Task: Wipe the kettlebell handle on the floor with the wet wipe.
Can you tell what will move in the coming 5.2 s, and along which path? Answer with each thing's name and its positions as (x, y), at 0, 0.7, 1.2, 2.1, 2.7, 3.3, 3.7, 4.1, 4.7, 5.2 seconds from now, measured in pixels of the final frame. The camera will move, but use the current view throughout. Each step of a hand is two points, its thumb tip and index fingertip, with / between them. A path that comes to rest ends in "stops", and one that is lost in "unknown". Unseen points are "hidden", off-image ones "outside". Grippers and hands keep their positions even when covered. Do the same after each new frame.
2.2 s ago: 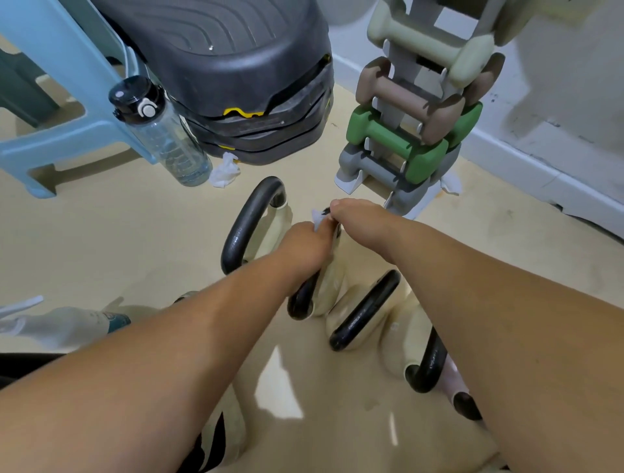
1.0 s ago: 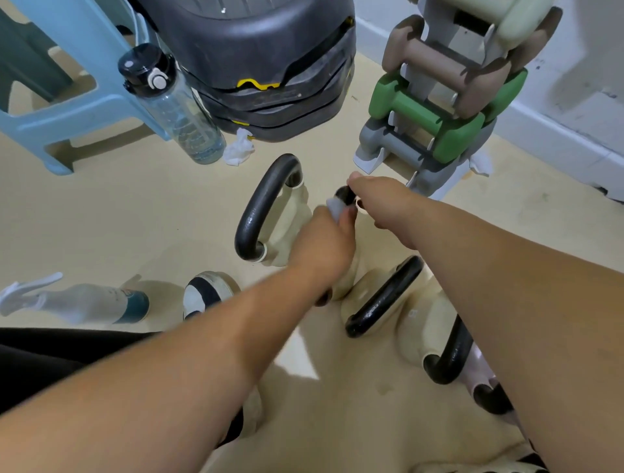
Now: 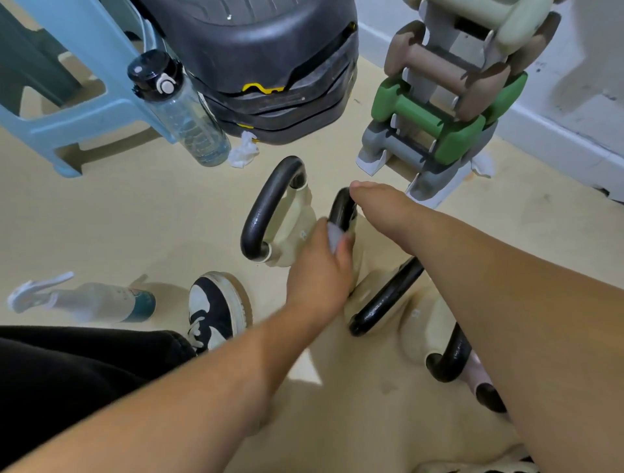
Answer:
white wet wipe: (334, 236) (334, 263) (336, 258) (340, 249) (327, 263) (384, 299) (386, 296) (389, 293) (402, 250) (389, 305)
large pale green kettlebell: (346, 239) (344, 242) (345, 274) (338, 268) (342, 252) (346, 256) stops
small cream kettlebell: (382, 297) (382, 297) (382, 297) (382, 297) (384, 301) (400, 297) (390, 323) (403, 292) (400, 291) (397, 290)
left hand: (350, 226)/(338, 224) (340, 277)/(318, 228) (355, 215)/(352, 212) (356, 194)/(350, 208) (330, 259)/(328, 243) (383, 314)/(386, 265) (404, 272)/(400, 223) (399, 307)/(394, 262) (408, 278)/(411, 250) (394, 319)/(389, 274)
right hand: (359, 186)/(352, 205) (359, 189)/(352, 202) (396, 178)/(380, 208) (368, 182)/(358, 207) (418, 238)/(422, 263) (414, 262)/(432, 273) (423, 256)/(424, 267) (430, 250)/(420, 254) (440, 216)/(418, 242) (328, 273)/(319, 204)

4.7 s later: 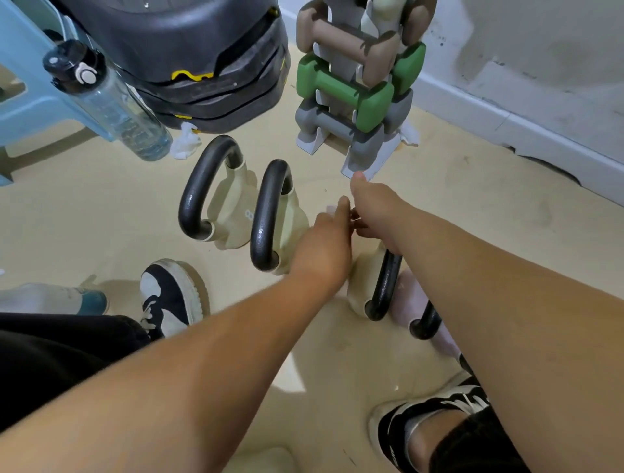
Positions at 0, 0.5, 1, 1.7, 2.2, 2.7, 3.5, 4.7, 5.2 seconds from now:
white wet wipe: (332, 211) (322, 259) (325, 258) (328, 250) (331, 244) (332, 241) (322, 259) (353, 209) (340, 220)
large pale green kettlebell: (279, 218) (279, 218) (267, 230) (277, 218) stops
small cream kettlebell: (334, 247) (331, 247) (331, 253) (325, 269) (339, 248) (338, 252) (333, 253) (343, 301) (340, 287)
left hand: (340, 234)/(342, 210) (327, 270)/(320, 232) (325, 271)/(319, 238) unknown
right hand: (357, 172)/(346, 202) (258, 232)/(246, 172) (236, 238)/(253, 207) (360, 189)/(350, 204) (347, 191)/(347, 194) (352, 222)/(351, 225) (355, 219)/(349, 221) unknown

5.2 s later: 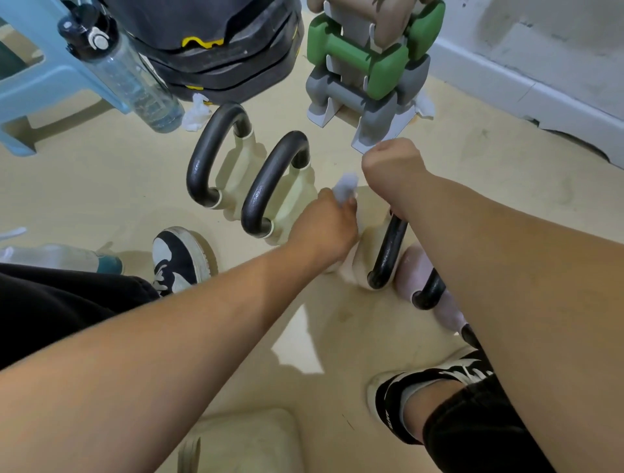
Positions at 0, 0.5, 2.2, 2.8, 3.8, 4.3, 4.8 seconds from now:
white wet wipe: (345, 187) hidden (340, 241) (318, 235) (398, 252) (408, 228) (416, 198)
small cream kettlebell: (343, 256) (336, 247) (331, 249) (338, 231) stops
small cream kettlebell: (380, 252) (380, 252) (380, 252) (384, 247) (387, 260) (396, 237) (393, 273)
left hand: (349, 198)/(335, 210) (345, 195)/(348, 201) (349, 190)/(348, 177) (313, 267)/(317, 266) (404, 208)/(406, 213) (408, 248)/(399, 204) (413, 209)/(411, 204)
right hand: (367, 192)/(374, 178) (378, 170)/(372, 164) (366, 157)/(366, 170) (422, 194)/(419, 208) (444, 190)/(459, 191) (424, 183)/(426, 190) (428, 184)/(423, 192)

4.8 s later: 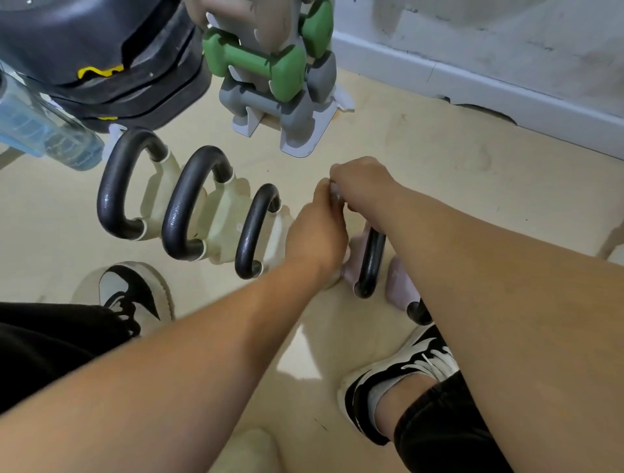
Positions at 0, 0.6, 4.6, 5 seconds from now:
white wet wipe: (335, 191) (340, 242) (320, 229) (314, 232)
small cream kettlebell: (333, 268) (322, 260) (330, 250) (324, 230)
right hand: (341, 175)/(337, 184) (338, 179)/(335, 184) (313, 201)/(317, 197) (299, 242)/(331, 214)

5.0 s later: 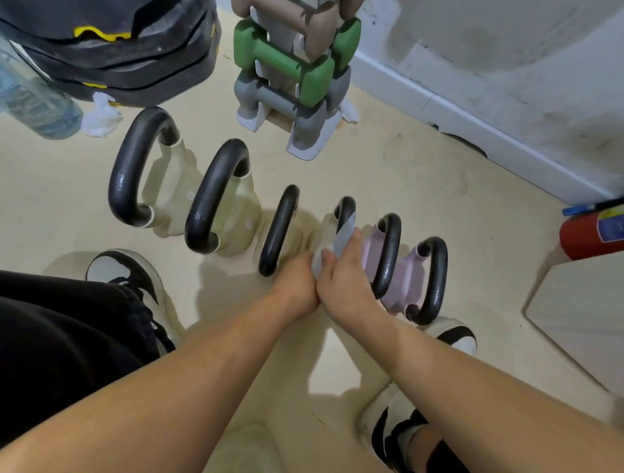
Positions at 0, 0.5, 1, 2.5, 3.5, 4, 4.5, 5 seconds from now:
white wet wipe: (339, 237) (334, 223) (341, 239) (339, 247) (323, 260) (338, 246) (353, 212) (336, 203)
small cream kettlebell: (336, 234) (335, 251) (332, 237) (333, 233) (332, 238) (328, 249) (329, 239) (326, 251)
left hand: (332, 267)/(333, 271) (323, 260)/(318, 234) (312, 286)/(316, 293) (311, 279)/(316, 279) (319, 281)/(324, 281) (315, 286)/(316, 264) (312, 288)/(315, 271) (315, 283)/(313, 262)
right hand: (326, 245)/(354, 221) (338, 193)/(334, 202) (329, 249)/(341, 245) (321, 256)/(339, 246) (321, 258)/(355, 228) (343, 210)/(341, 207) (326, 255)/(331, 251) (337, 209)/(339, 196)

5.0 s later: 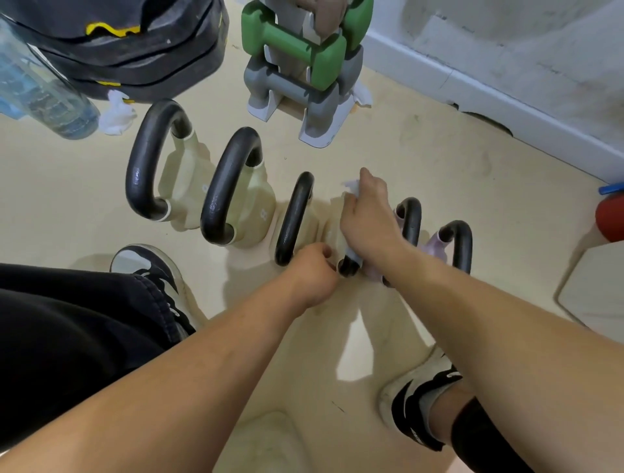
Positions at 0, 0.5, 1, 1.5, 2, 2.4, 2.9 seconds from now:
white wet wipe: (352, 188) (405, 239) (413, 216) (391, 209) (414, 201) (407, 204) hidden
small cream kettlebell: (343, 239) (361, 228) stops
left hand: (333, 272)/(330, 251) (338, 279)/(341, 290) (375, 273)/(378, 292) (372, 219)/(393, 219) (370, 214)/(390, 210) (381, 211)/(400, 204) (427, 226)/(429, 211)
right hand: (353, 195)/(355, 181) (447, 211)/(423, 221) (384, 251)/(390, 228) (400, 213)/(400, 198) (389, 236)/(389, 221) (394, 235)/(411, 204) (447, 194)/(438, 205)

